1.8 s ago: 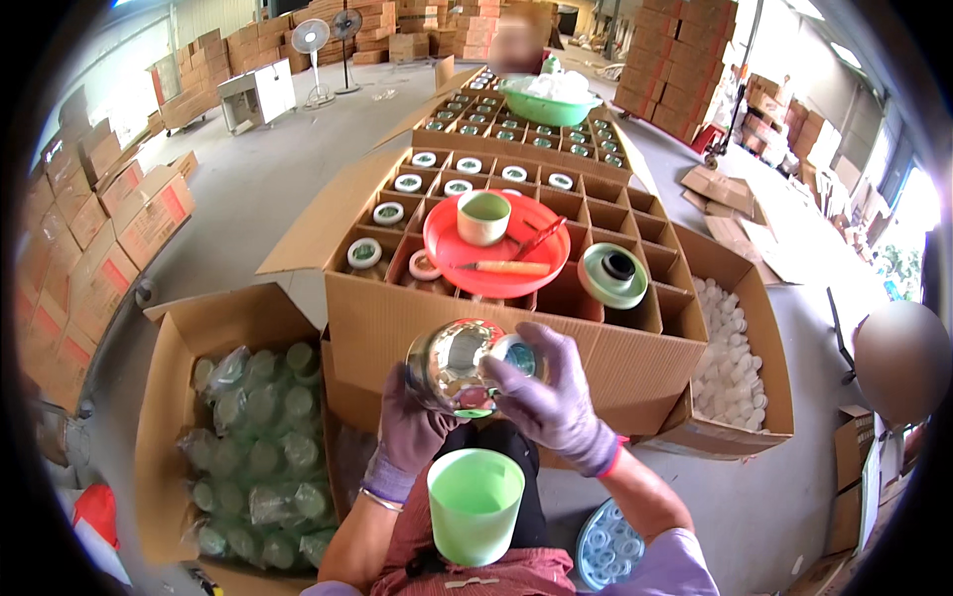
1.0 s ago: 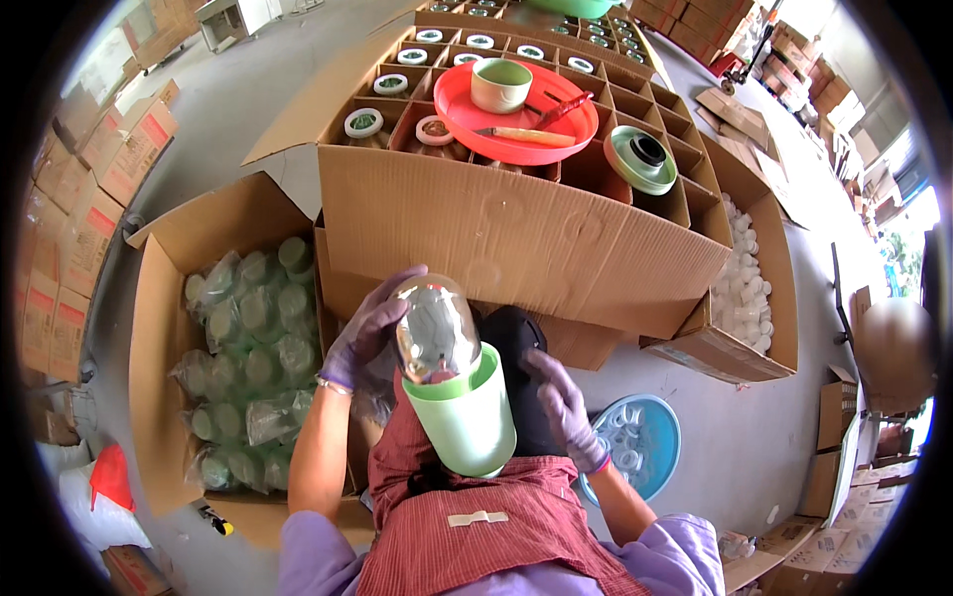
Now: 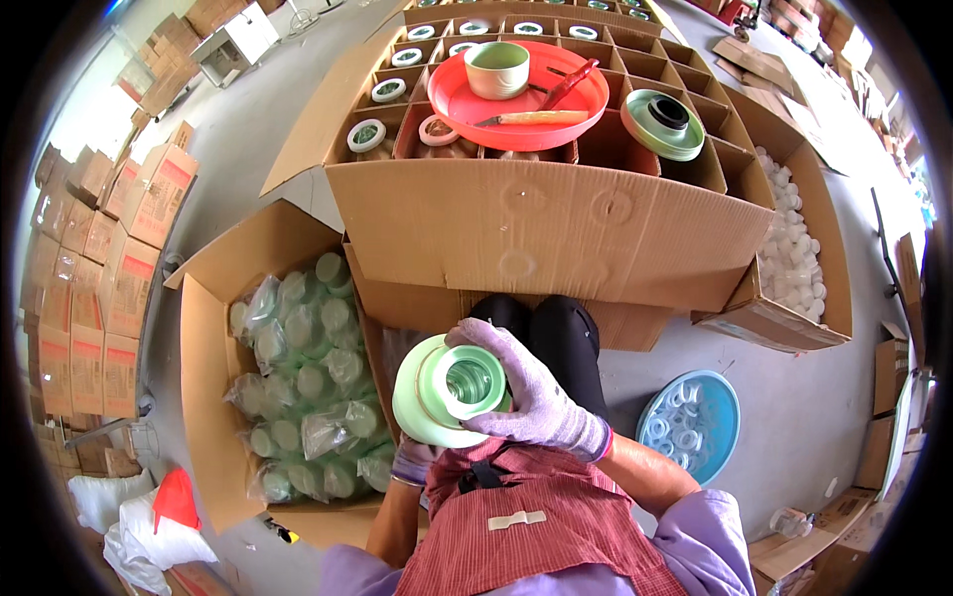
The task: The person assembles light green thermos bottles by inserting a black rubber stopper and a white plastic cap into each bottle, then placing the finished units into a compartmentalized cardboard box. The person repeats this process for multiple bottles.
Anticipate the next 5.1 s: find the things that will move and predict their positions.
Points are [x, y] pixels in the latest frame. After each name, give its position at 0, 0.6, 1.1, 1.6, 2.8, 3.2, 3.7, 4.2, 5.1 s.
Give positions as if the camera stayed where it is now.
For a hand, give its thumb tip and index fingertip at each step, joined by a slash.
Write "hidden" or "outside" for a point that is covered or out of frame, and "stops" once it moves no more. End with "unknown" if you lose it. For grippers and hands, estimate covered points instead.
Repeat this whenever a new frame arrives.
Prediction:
light green thermos body: [444, 392] [514, 401] [517, 419] [517, 419] [521, 420] [542, 419] [567, 443] [559, 444] [545, 407]
silver glass thermos liner: [468, 381] [504, 365] [513, 391] [513, 391] hidden hidden hidden hidden hidden
green thermos base with black plug: [663, 124] [663, 124] [622, 148] [508, 256] [521, 366] [559, 377] [628, 416] [618, 421] [616, 390]
left hand: [428, 411]/[436, 395] [511, 367]/[503, 354] [528, 308]/[532, 278] [479, 267]/[510, 245] [520, 401]/[530, 366] [497, 366]/[515, 346] [539, 421]/[548, 414] [531, 410]/[545, 411] [509, 386]/[516, 367]
right hand: [467, 427]/[465, 326] [620, 313]/[619, 294] [637, 185]/[625, 143] [530, 301]/[533, 239] [523, 331]/[514, 316] [552, 377]/[533, 336] [630, 417]/[600, 365] [617, 441]/[592, 367] [626, 387]/[598, 324]

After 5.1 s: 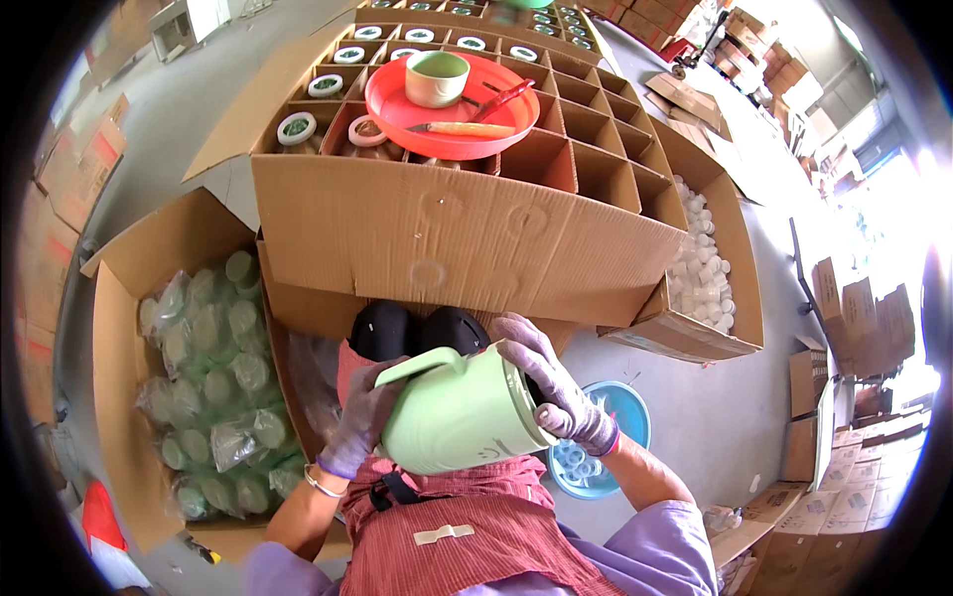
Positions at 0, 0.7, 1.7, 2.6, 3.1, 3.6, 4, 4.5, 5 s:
light green thermos body: [457, 413] [466, 366] [436, 363] [369, 349] [363, 352] [381, 358] [423, 417] [432, 422] [359, 363]
green thermos base with black plug: [529, 393] [529, 353] [495, 339] [407, 320] [389, 324] [424, 339] [435, 348] [449, 367] hidden
red pronged wrench: [502, 98] [502, 98] [502, 98] [502, 98] [501, 103] [434, 336] [424, 334] [490, 108] [505, 104]
left hand: [419, 392]/[426, 373] [413, 350]/[424, 341] [386, 331]/[397, 320] [303, 332]/[315, 321] [305, 328]/[322, 336] [320, 333]/[332, 326] [366, 410]/[361, 371] [386, 417]/[399, 401] [356, 404]/[373, 388]
right hand: [540, 390]/[508, 330] [526, 351]/[512, 298] [503, 347]/[479, 285] [463, 152]/[459, 138] [506, 127]/[508, 113] [434, 344]/[429, 321] [427, 352]/[434, 332] [501, 108]/[492, 100] [675, 283]/[674, 275]

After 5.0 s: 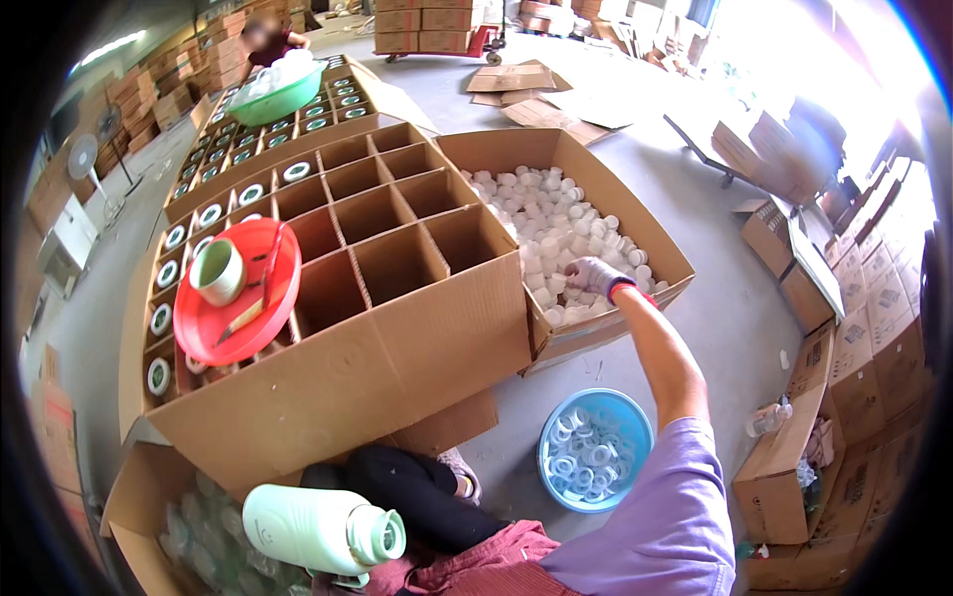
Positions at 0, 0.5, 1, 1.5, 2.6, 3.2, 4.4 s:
light green thermos body: [317, 529] [299, 503] [304, 490] [288, 500] [253, 496] [421, 551] [383, 527]
light green cup lid: [217, 271] [217, 271] [217, 271] [217, 271] [324, 467] [376, 516] [369, 491]
white plastic stopper: hidden hidden [370, 487] [317, 501] hidden hidden hidden
clear plastic bag: hidden hidden hidden hidden hidden [156, 561] [165, 533]
left hand: [329, 564]/[335, 545] [312, 548]/[320, 525] [324, 547]/[319, 528] [311, 555]/[307, 540] [290, 553]/[284, 528] [397, 594]/[391, 572] [175, 512]/[173, 510]
right hand: [561, 279]/[558, 271] [536, 289]/[535, 277] [363, 496]/[353, 463] [303, 522]/[277, 470] [318, 484]/[298, 443] [366, 524]/[342, 508] [340, 476]/[323, 466]

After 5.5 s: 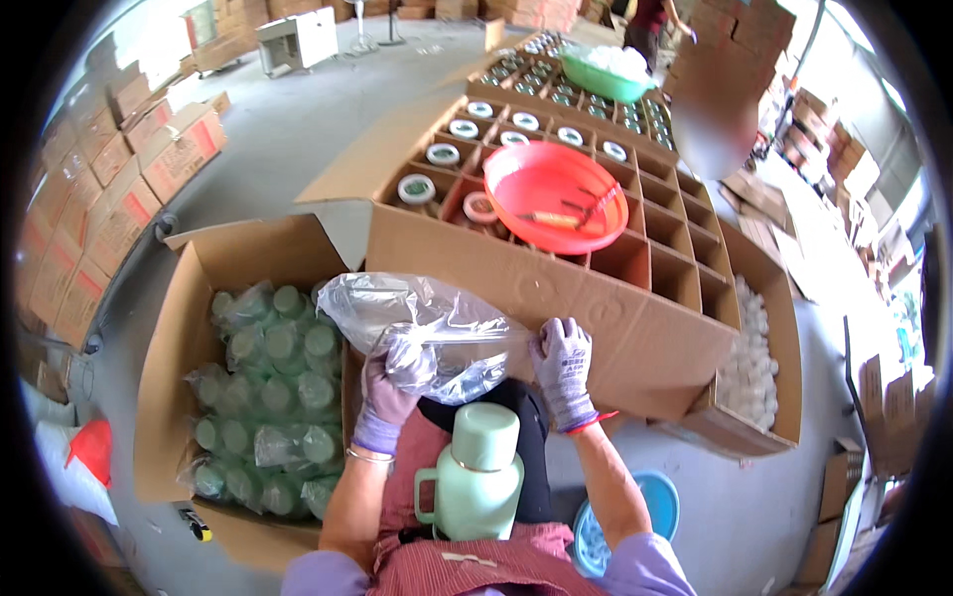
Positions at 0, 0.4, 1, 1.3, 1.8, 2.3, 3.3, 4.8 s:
light green thermos body: [476, 493] [476, 493] [467, 478] [334, 430] [227, 340] [222, 357] hidden hidden
light green cup lid: [485, 435] [485, 435] [461, 420] [265, 442] [214, 330] [216, 341] hidden hidden
clear plastic bag: [424, 331] [471, 406] [449, 466] [304, 442] [218, 344] [220, 358] hidden hidden
light green thermos body: hidden hidden hidden hidden hidden hidden [344, 349] [437, 386]
light green cup lid: hidden hidden hidden hidden hidden hidden [289, 281] [563, 177]
left hand: [395, 349]/[409, 334] [420, 467]/[427, 449] [417, 491]/[423, 467] [346, 488]/[352, 473] [231, 367]/[225, 365] [266, 354]/[257, 347] [257, 294]/[282, 250] [433, 439]/[443, 347]
right hand: [533, 340]/[539, 343] [530, 512]/[528, 505] [524, 538]/[518, 525] [410, 419]/[399, 410] [434, 409]/[424, 382] [425, 405]/[417, 392] [407, 356]/[416, 295] [560, 185]/[566, 176]

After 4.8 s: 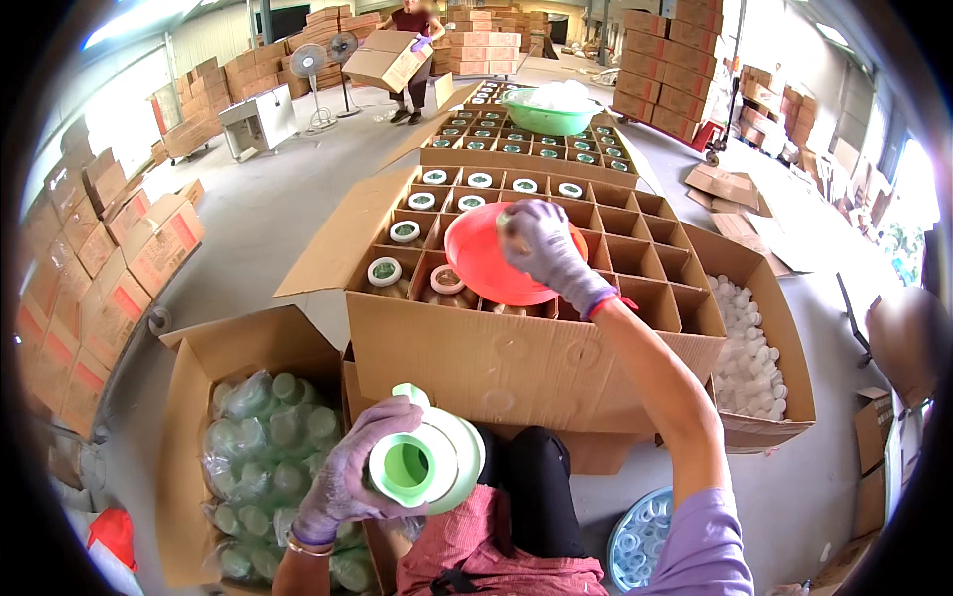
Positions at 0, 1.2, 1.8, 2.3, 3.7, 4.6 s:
wooden-handled knife: hidden [505, 422] [494, 420] [510, 481] [459, 515] [444, 517]
light green thermos body: [427, 459] [423, 411] [404, 393] [400, 377] [383, 381] [380, 385]
left hand: [433, 507]/[425, 423] [465, 449]/[464, 388] [459, 439]/[455, 390] [452, 431]/[436, 396] [426, 408]/[353, 374] [413, 428]/[370, 396]
right hand: [514, 242]/[519, 232] [526, 435]/[526, 420] [513, 441]/[519, 429] [475, 462]/[482, 475] [435, 479]/[418, 499] [409, 474]/[413, 482]

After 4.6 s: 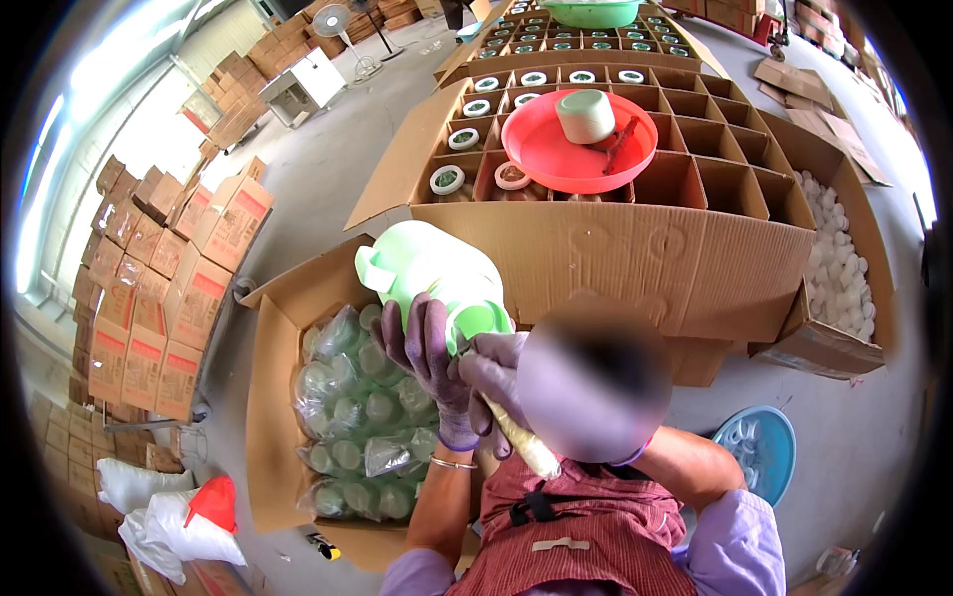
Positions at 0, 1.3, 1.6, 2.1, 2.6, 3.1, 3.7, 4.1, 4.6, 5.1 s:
wooden-handled knife: [515, 429] [563, 157] [563, 157] [563, 157] [563, 157] [563, 157] [579, 139] [741, 148] stops
light green thermos body: [435, 283] [575, 443] [585, 435] stops
light green cup lid: [585, 116] [585, 116] [585, 116] [585, 116] [585, 116] [585, 116] [605, 104] [778, 139] stops
green thermos base with black plug: hidden [579, 398] [588, 396] [592, 395] [567, 317] [554, 297] [516, 303] [521, 275] [507, 178] [506, 170]
round red plastic tray: [579, 140] [579, 140] [579, 140] [579, 140] [579, 140] [579, 140] [611, 125] [751, 144] stops
silver glass thermos liner: hidden hidden hidden hidden hidden hidden [587, 186] [587, 186] [591, 183] [590, 279]
left hand: [482, 331]/[432, 301] [552, 385]/[561, 373] [545, 374]/[563, 361] [523, 379]/[540, 352] [536, 342]/[564, 311] [544, 334]/[543, 308] [485, 325]/[491, 307] [479, 291]/[491, 269] [462, 202]/[522, 206] [524, 262]/[582, 250]
right hand: [471, 380]/[480, 390] [584, 433]/[580, 413] [627, 420]/[624, 391] [645, 416]/[641, 359] [584, 354]/[601, 288] [590, 336]/[589, 292] [645, 184]/[643, 178] [738, 185]/[741, 168] [587, 192]/[574, 161] [591, 333]/[599, 240]

